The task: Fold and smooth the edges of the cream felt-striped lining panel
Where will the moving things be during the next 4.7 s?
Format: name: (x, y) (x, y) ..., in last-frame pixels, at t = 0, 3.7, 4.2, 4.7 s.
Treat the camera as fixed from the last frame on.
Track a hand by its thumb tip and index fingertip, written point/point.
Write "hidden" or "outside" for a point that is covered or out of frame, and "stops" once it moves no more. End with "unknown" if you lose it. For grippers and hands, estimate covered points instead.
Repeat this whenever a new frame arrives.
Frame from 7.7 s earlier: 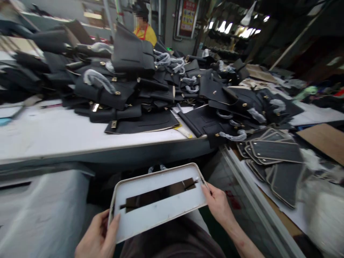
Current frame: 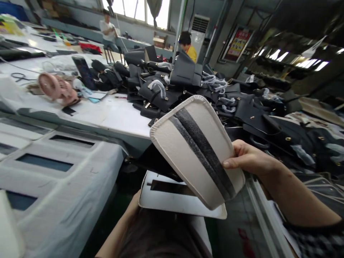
cream lining panel with gray felt stripe: (199, 150) (181, 190) (182, 185) (186, 186)
right hand: (226, 167)/(213, 161) (166, 205)/(159, 183) (150, 194)/(146, 175) (148, 194)/(148, 175)

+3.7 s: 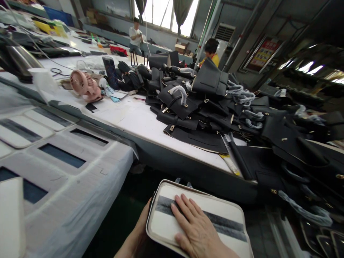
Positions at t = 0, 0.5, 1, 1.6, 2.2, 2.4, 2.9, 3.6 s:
cream lining panel with gray felt stripe: (198, 221) (201, 216) (205, 217) (206, 219) stops
right hand: (178, 237)/(172, 206) (161, 217)/(159, 192) (160, 218)/(161, 193) (159, 220)/(162, 194) (160, 219)/(163, 194) (160, 220)/(165, 192) (162, 220)/(168, 188) (162, 215)/(168, 186)

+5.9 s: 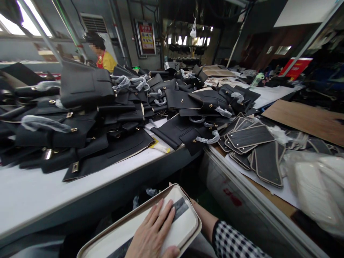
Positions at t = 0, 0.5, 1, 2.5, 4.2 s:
black bag body on white slotted form: hidden hidden (141, 230) (145, 221) (135, 232)
cream lining panel with gray felt stripe: (142, 233) (146, 229) (143, 229) (146, 222) (136, 235)
left hand: (177, 249)/(176, 210) (178, 231)/(186, 207) (182, 219)/(183, 205) (180, 214)/(185, 204) (179, 209)/(184, 202)

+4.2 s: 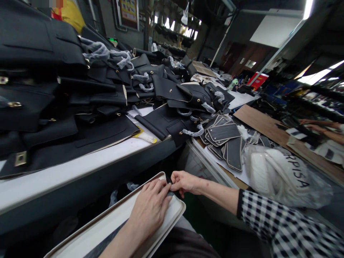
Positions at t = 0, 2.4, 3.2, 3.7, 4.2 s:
black bag body on white slotted form: (121, 226) (156, 191) (152, 193) (132, 216) (127, 229)
cream lining panel with gray felt stripe: (123, 229) (158, 194) (153, 200) (132, 219) (125, 234)
left hand: (169, 197)/(173, 190) (145, 183)/(150, 177) (143, 194)/(153, 182) (143, 193)/(152, 187) (102, 221)/(110, 210)

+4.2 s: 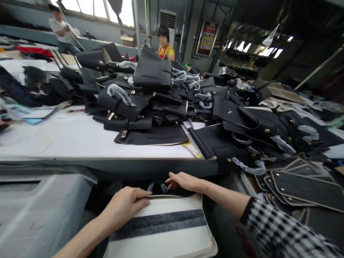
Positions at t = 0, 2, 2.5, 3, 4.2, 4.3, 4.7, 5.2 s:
black bag body on white slotted form: (159, 222) (138, 234) (132, 232) (154, 227) (156, 238) (157, 230) (155, 244) (159, 234)
cream lining panel with gray felt stripe: (157, 226) (141, 235) (135, 233) (153, 231) (157, 230) (157, 229) (156, 237) (161, 232)
right hand: (170, 177)/(167, 187) (129, 197)/(127, 196) (115, 201)/(115, 204) (124, 204)/(121, 199) (162, 201)/(159, 191) (177, 212)/(173, 201) outside (208, 255)/outside

